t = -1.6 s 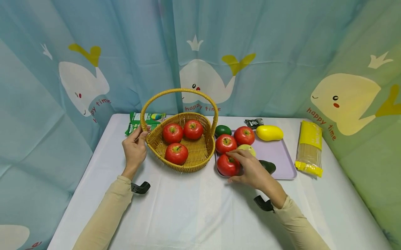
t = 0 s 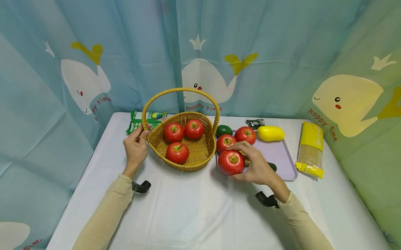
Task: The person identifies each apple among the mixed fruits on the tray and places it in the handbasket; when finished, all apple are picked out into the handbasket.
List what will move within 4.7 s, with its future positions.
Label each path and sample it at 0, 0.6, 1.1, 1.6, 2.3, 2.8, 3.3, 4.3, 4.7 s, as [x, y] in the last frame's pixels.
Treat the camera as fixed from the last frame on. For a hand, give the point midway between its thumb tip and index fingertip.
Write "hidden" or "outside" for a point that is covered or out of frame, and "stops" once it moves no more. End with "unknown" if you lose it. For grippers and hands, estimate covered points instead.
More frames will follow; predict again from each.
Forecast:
red apple: [231, 162] [233, 150] [223, 142] [209, 137] [197, 135] [192, 141] [193, 142] [198, 147] [198, 149]
right hand: [235, 165] [238, 151] [225, 144] [213, 137] [200, 136] [196, 143] [199, 144] [204, 147] [203, 149]

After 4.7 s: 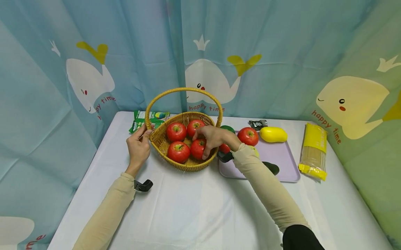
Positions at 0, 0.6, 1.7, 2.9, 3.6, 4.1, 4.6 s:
right hand: [205, 149] [204, 150] [234, 133] [254, 133] [254, 134] [257, 128] [253, 129]

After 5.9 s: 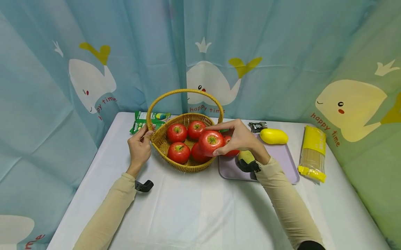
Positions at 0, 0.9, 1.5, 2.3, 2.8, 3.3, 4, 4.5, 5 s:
red apple: [211, 143] [189, 140] [176, 136] [168, 135] [166, 135] stops
right hand: [218, 141] [195, 137] [184, 133] [174, 131] [171, 132] [168, 133] [169, 133] [182, 134] [206, 139]

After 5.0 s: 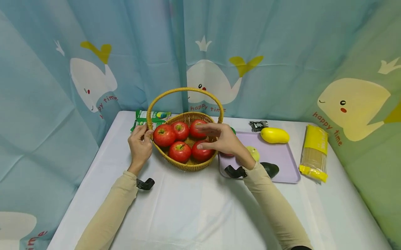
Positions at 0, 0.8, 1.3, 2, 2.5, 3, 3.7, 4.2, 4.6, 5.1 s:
red apple: [228, 151] [228, 151] [228, 151] [230, 146] [230, 145] [230, 145] [233, 141] [235, 139] [233, 138] [224, 137]
right hand: [206, 138] [231, 139] [234, 143] [234, 145] [235, 146] [235, 146] [238, 142] [241, 138] [239, 137] [230, 136]

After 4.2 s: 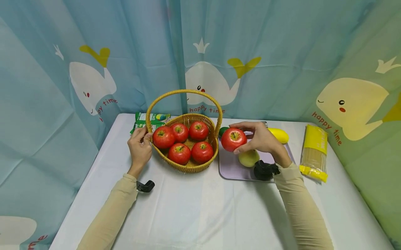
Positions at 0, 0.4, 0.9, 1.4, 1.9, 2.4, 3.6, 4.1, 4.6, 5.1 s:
red apple: [234, 140] [231, 139] [222, 138] [210, 135] [201, 133] [196, 133] [190, 134] stops
right hand: [240, 139] [238, 138] [229, 137] [217, 134] [205, 133] [200, 131] [196, 131] [197, 131] stops

